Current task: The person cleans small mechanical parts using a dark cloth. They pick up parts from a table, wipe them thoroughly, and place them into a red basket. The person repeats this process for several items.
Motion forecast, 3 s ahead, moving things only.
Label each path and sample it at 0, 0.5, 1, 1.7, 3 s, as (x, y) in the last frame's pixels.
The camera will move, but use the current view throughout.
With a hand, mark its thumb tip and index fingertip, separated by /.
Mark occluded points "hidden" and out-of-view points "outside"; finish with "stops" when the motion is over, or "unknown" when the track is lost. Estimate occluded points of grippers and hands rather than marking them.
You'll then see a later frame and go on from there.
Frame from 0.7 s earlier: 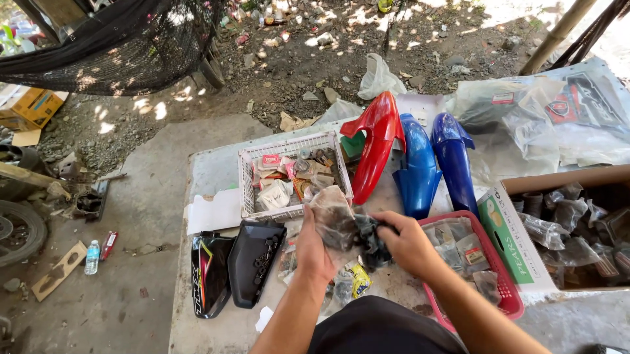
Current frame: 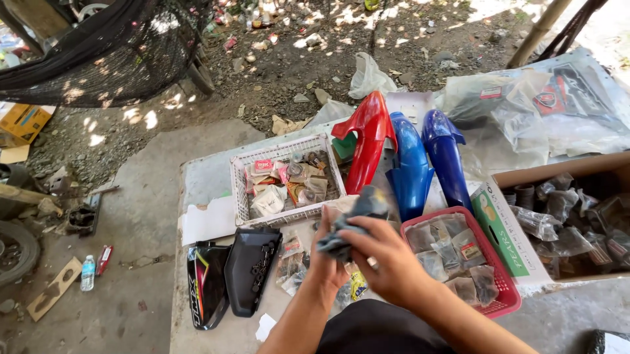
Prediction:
dark cloth: (356, 218) (366, 212) (348, 241) (360, 248) hidden
small part in clear plastic bag: (338, 210) (354, 248) (354, 266) (356, 266) (352, 261)
left hand: (320, 208)/(357, 210) (341, 219)/(348, 211) (342, 235)/(348, 222) (349, 248)/(348, 223) (351, 258)/(354, 240)
right hand: (357, 254)/(344, 230) (364, 223)/(358, 206) (354, 257)/(345, 231) (366, 256)/(351, 236) (406, 255)/(403, 260)

